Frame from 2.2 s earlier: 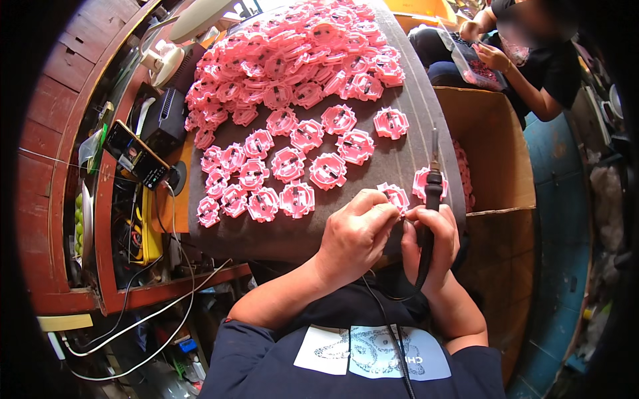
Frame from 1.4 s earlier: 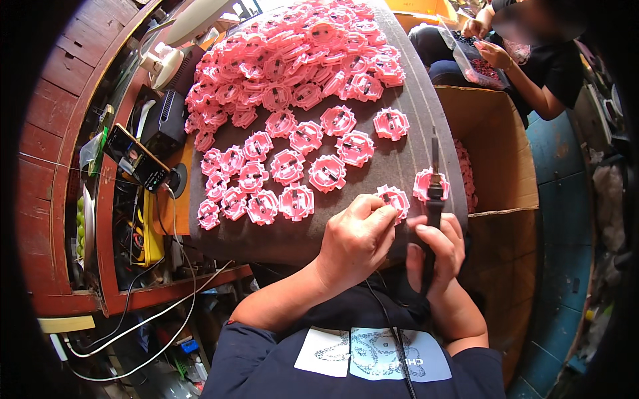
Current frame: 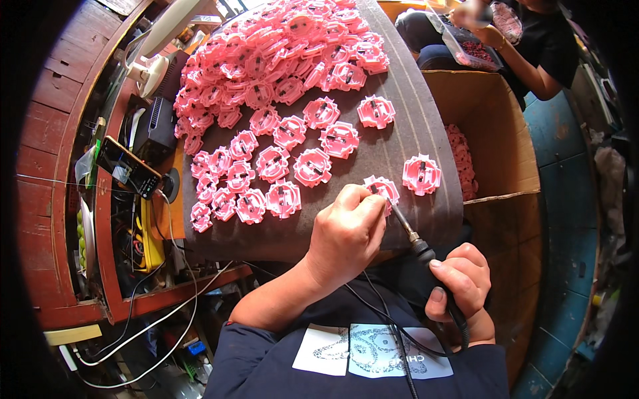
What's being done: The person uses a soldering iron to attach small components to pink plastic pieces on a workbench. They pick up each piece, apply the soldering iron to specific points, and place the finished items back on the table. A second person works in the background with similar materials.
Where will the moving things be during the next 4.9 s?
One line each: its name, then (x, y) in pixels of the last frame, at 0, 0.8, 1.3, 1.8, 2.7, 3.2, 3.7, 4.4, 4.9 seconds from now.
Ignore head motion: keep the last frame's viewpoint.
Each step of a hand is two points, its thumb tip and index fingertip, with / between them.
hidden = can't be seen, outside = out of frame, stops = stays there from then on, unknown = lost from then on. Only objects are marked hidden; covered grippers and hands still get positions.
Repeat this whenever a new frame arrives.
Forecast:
black soldering iron: (427, 257) (426, 188) (418, 178) (417, 181) (459, 193) (427, 185) (428, 185) (438, 202) (435, 198)
pink plastic piece: (380, 194) (381, 195) (379, 194) (381, 195) (426, 156) stops
pink plastic piece: (375, 112) (375, 112) (375, 112) (375, 112) (387, 185) (386, 197) (386, 190) stops
right hand: (431, 282)/(433, 262) (392, 221)/(402, 202) (385, 217)/(397, 188) (383, 218)/(396, 187) (410, 221)/(434, 201) (388, 220)/(403, 207) (392, 215)/(407, 197) (395, 229)/(407, 221) (395, 230)/(408, 217)

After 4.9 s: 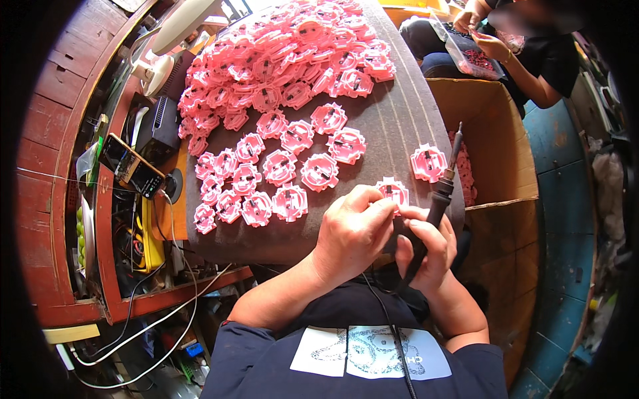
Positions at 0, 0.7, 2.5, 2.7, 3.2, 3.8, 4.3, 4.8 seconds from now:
black soldering iron: (438, 204) (434, 261) (417, 185) (417, 184) (420, 185) (433, 200) (432, 202) (425, 197)
pink plastic piece: (391, 195) (391, 195) (391, 196) (391, 195) (391, 194) (410, 173) stops
pink plastic piece: (319, 172) (319, 172) (319, 172) (319, 172) (321, 171) (372, 206) stops
left hand: (388, 216)/(394, 205) (387, 216)/(393, 207) (388, 216)/(394, 205) (388, 215)/(393, 204) (330, 192)/(328, 173) (368, 227)/(372, 209) (353, 231)/(377, 208) (374, 228)/(386, 210)
right hand: (399, 235)/(413, 222) (434, 287)/(436, 273) (395, 221)/(401, 191) (395, 220)/(402, 189) (397, 212)/(404, 186) (400, 228)/(416, 210) (403, 232)/(416, 216) (401, 224)/(410, 206)

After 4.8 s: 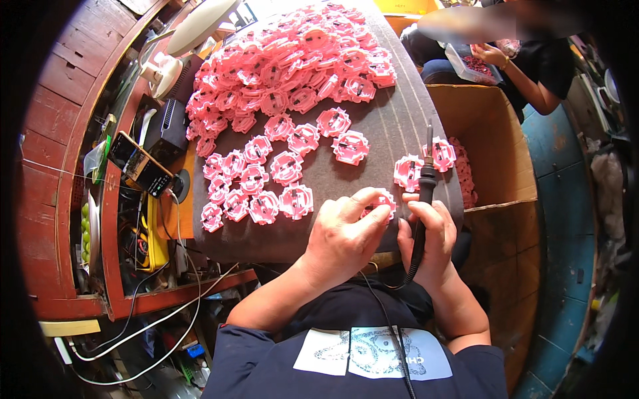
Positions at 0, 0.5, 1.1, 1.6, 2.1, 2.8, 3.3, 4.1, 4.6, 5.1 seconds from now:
black soldering iron: (425, 196) (417, 196) (412, 195) (414, 191) (412, 203) (436, 239) (423, 258) (422, 259) (439, 211) (411, 190)
left hand: (377, 227)/(389, 208) (364, 228)/(390, 214) (382, 222)/(392, 206) (384, 218)/(389, 206) (387, 220)/(394, 204) (381, 218)/(385, 208) stops
right hand: (402, 223)/(411, 204) (397, 223)/(400, 206) (396, 219)/(399, 203) (397, 216)/(399, 199) (391, 227)/(395, 214) (430, 286)/(442, 244) (424, 282)/(426, 265) (425, 281)/(426, 266) (420, 232)/(423, 219) (392, 221)/(395, 192)

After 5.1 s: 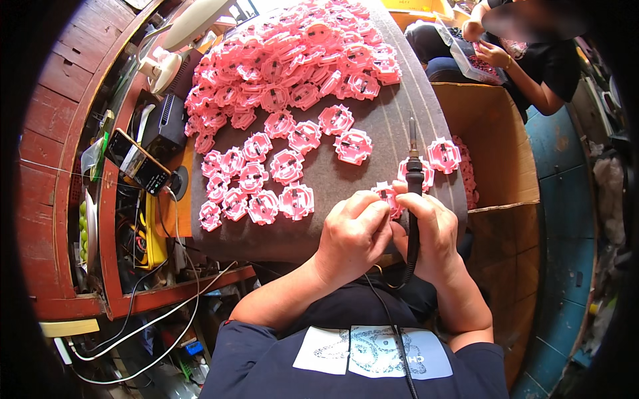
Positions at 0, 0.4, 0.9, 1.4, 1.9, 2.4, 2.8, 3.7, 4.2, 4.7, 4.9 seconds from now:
black soldering iron: (414, 192) (414, 192) (432, 177) (417, 195) (419, 193) (412, 205) (435, 222) (417, 267) (438, 230) (412, 194) (410, 195)
pink plastic piece: (388, 199) (389, 201) (405, 178) (414, 173) stops
pink plastic piece: (352, 147) (352, 147) (356, 161) (382, 200) stops
left hand: (385, 217)/(391, 205) (381, 216)/(387, 198) (362, 184)/(361, 177) (372, 224)/(386, 209) (381, 219)/(386, 207) (379, 218)/(382, 208) stops
right hand: (394, 223)/(399, 194) (394, 222)/(398, 195) (414, 197)/(421, 169) (393, 224)/(399, 212) (391, 217)/(404, 206) (384, 229)/(392, 220) (407, 274)/(433, 230) (416, 280)/(417, 273) (420, 255)/(430, 239) (384, 224)/(395, 194) (383, 224)/(393, 191)

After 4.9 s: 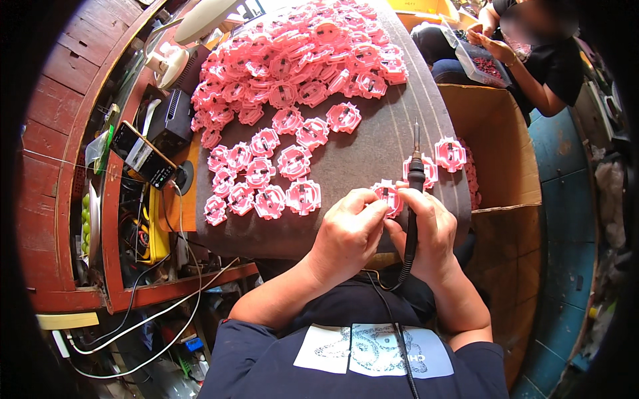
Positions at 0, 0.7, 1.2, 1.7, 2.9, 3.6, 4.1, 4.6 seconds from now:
black soldering iron: (415, 193) (414, 189) (415, 185) (435, 173) (418, 192) (425, 206) (425, 219) (423, 262)
pink plastic piece: (387, 198) (388, 198) (386, 196) (407, 177) (417, 167) stops
pink plastic piece: (343, 118) (343, 118) (344, 116) (362, 141) (384, 199) stops
left hand: (381, 216)/(387, 205) (380, 218)/(387, 202) (357, 134)/(351, 125) (360, 160)/(364, 128) (384, 217)/(388, 208) stops
right hand: (388, 220)/(400, 188) (388, 220)/(399, 188) (390, 212)/(403, 179) (408, 195)/(422, 163) (392, 215)/(402, 201) (400, 227)/(408, 217) (404, 247)/(412, 229) (421, 287)/(422, 269)

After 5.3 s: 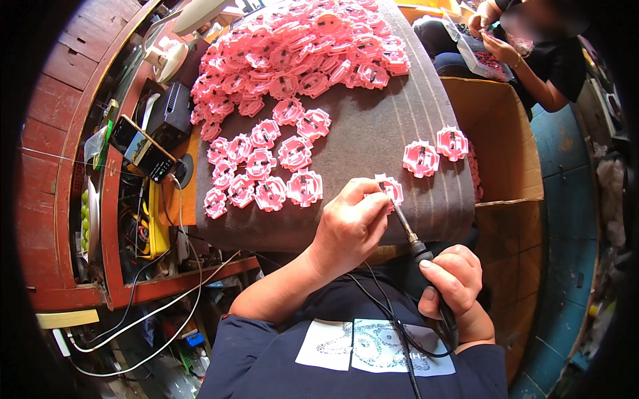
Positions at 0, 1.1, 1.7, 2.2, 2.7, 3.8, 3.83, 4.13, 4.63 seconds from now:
black soldering iron: (424, 259) (446, 222) (414, 183) (414, 183) (447, 165) (416, 184) (416, 184) (415, 194) (413, 193)
pink plastic piece: (386, 192) (386, 192) (388, 192) (384, 194) (411, 165) stops
pink plastic piece: (305, 188) (305, 188) (305, 188) (305, 188) (348, 191) (379, 187) stops
left hand: (385, 210)/(389, 200) (384, 211)/(388, 201) (386, 209)/(393, 196) (365, 217)/(367, 200) (350, 223)/(355, 192) (381, 211)/(387, 198) stops
right hand: (423, 282)/(422, 265) (423, 256)/(440, 231) (392, 214)/(398, 185) (391, 213)/(400, 187) (417, 191)/(431, 165) (390, 208)/(402, 189) (390, 207)/(402, 189) (388, 219)/(395, 211) (387, 219)/(394, 207)

